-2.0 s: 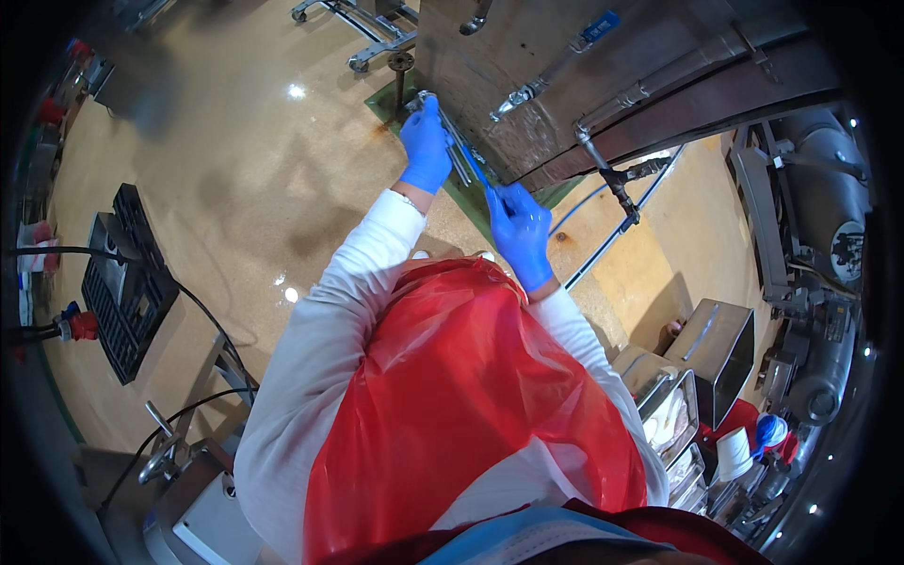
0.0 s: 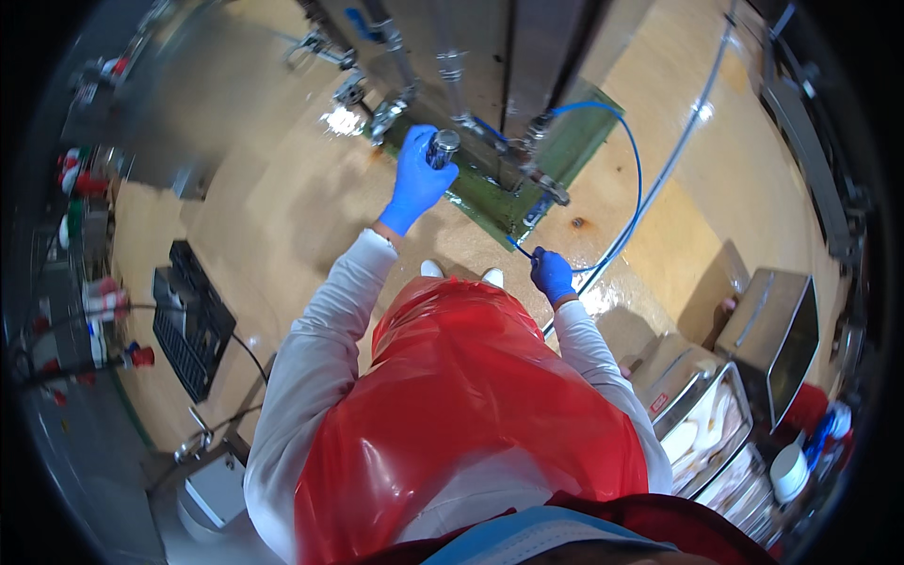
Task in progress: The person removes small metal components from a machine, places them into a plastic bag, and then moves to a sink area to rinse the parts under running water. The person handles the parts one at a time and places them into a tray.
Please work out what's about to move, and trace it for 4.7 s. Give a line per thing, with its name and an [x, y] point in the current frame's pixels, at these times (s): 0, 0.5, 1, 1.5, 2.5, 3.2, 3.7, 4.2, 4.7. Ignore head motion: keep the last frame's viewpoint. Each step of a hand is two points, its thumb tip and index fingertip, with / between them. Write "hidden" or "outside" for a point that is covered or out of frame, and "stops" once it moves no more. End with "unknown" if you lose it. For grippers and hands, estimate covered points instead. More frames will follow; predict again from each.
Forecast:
multi-needle metal injector head: [442, 150] [361, 193] [338, 189] [326, 181] [353, 161] [360, 156] [354, 159] [365, 162] [352, 177]
thin blue air hose: [637, 167] [501, 168] stops
left hand: [448, 164]/[444, 143] [370, 209]/[379, 168] [346, 197]/[348, 186] [331, 186]/[340, 173] [350, 165]/[360, 152] [358, 160]/[374, 147] [361, 166]/[368, 157] [371, 175]/[375, 169] [384, 178]/[382, 175]
right hand: [533, 261]/[535, 254] [381, 184]/[380, 177] [338, 194]/[339, 173] [329, 189]/[334, 162] [360, 171]/[375, 125] [375, 152]/[388, 116] [364, 171]/[372, 138] [364, 156]/[384, 157] [370, 162]/[388, 163]

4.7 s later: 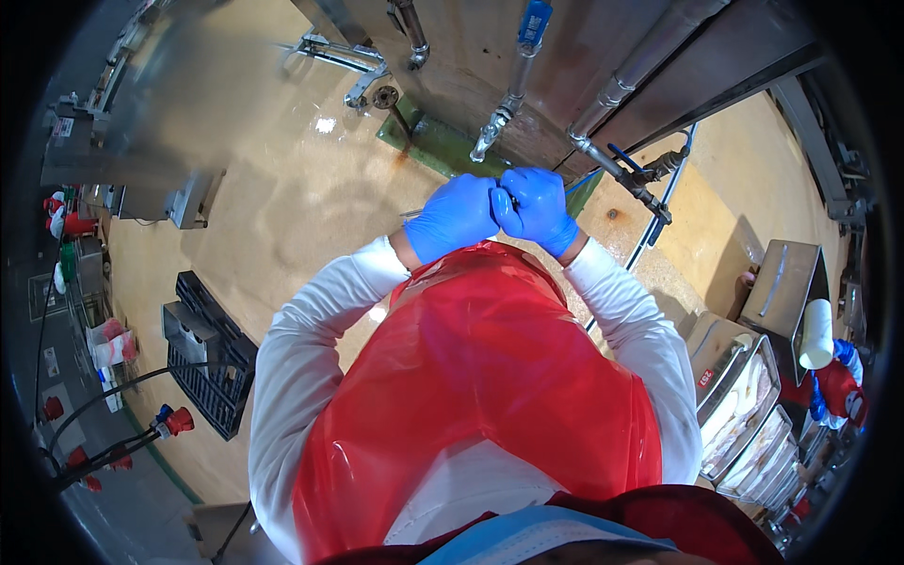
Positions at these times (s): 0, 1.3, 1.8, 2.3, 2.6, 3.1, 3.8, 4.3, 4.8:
multi-needle metal injector head: [459, 210] [476, 173] [482, 182] [497, 186] [492, 188] [484, 191] [493, 184] [491, 185] [477, 164]
left hand: [496, 209]/[489, 205] [510, 145]/[499, 129] [508, 136]/[494, 114] [519, 156]/[519, 141] [531, 150]/[520, 138] [515, 141]/[508, 121] [519, 170]/[540, 161] [508, 156]/[515, 153] [506, 141]/[493, 134]
right hand: [491, 195]/[510, 195] [466, 149]/[470, 138] [473, 156]/[478, 140] [491, 166]/[497, 156] [489, 173]/[498, 157] [467, 167]/[478, 146] [499, 163]/[504, 155] [500, 162]/[502, 157] [464, 143]/[467, 143]

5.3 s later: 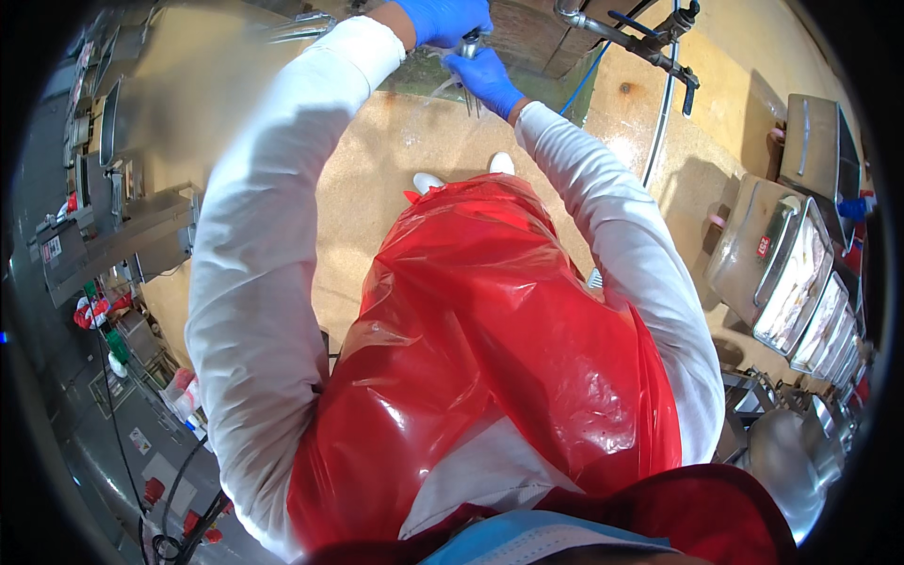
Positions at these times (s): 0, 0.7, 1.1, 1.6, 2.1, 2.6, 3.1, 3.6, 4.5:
multi-needle metal injector head: [469, 69] hidden hidden [253, 90] [132, 163] [119, 172] [114, 188] [114, 188] hidden
multi-needle metal injector head: hidden hidden hidden hidden hidden hidden [126, 194] [106, 196] [162, 168]
left hand: [468, 47]/[469, 36] [524, 63]/[525, 63] [279, 87]/[287, 86] [249, 241]/[255, 242] [259, 230]/[265, 232] [179, 244]/[184, 243] [200, 222]/[207, 221] [123, 215]/[126, 212] [173, 168]/[176, 165]
right hand: [444, 61]/[450, 70] [523, 87]/[526, 78] [457, 114]/[462, 110] [262, 86]/[263, 81] [140, 159]/[139, 153] [121, 175]/[119, 175] [125, 195]/[126, 195] [105, 194]/[108, 195] [161, 165]/[174, 171]

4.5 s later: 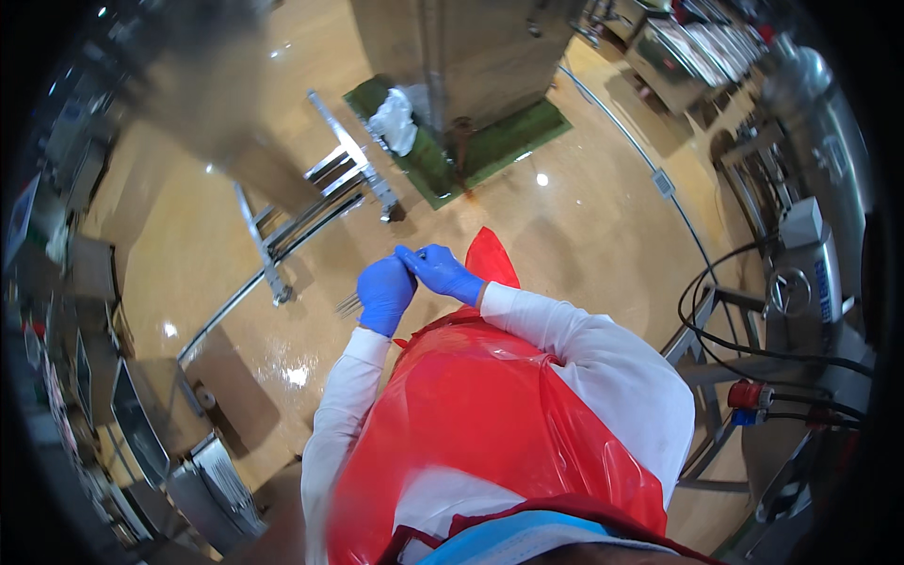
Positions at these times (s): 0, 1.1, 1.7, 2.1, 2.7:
multi-needle metal injector head: [379, 288] hidden [597, 72] [593, 78] [590, 77]
left hand: [409, 268]/[403, 271] [637, 118]/[633, 120] [595, 76]/[589, 79] stops
right hand: [400, 254]/[416, 269] [637, 97]/[635, 110] [608, 65]/[603, 70] [605, 67]/[599, 71] [606, 67]/[592, 69]

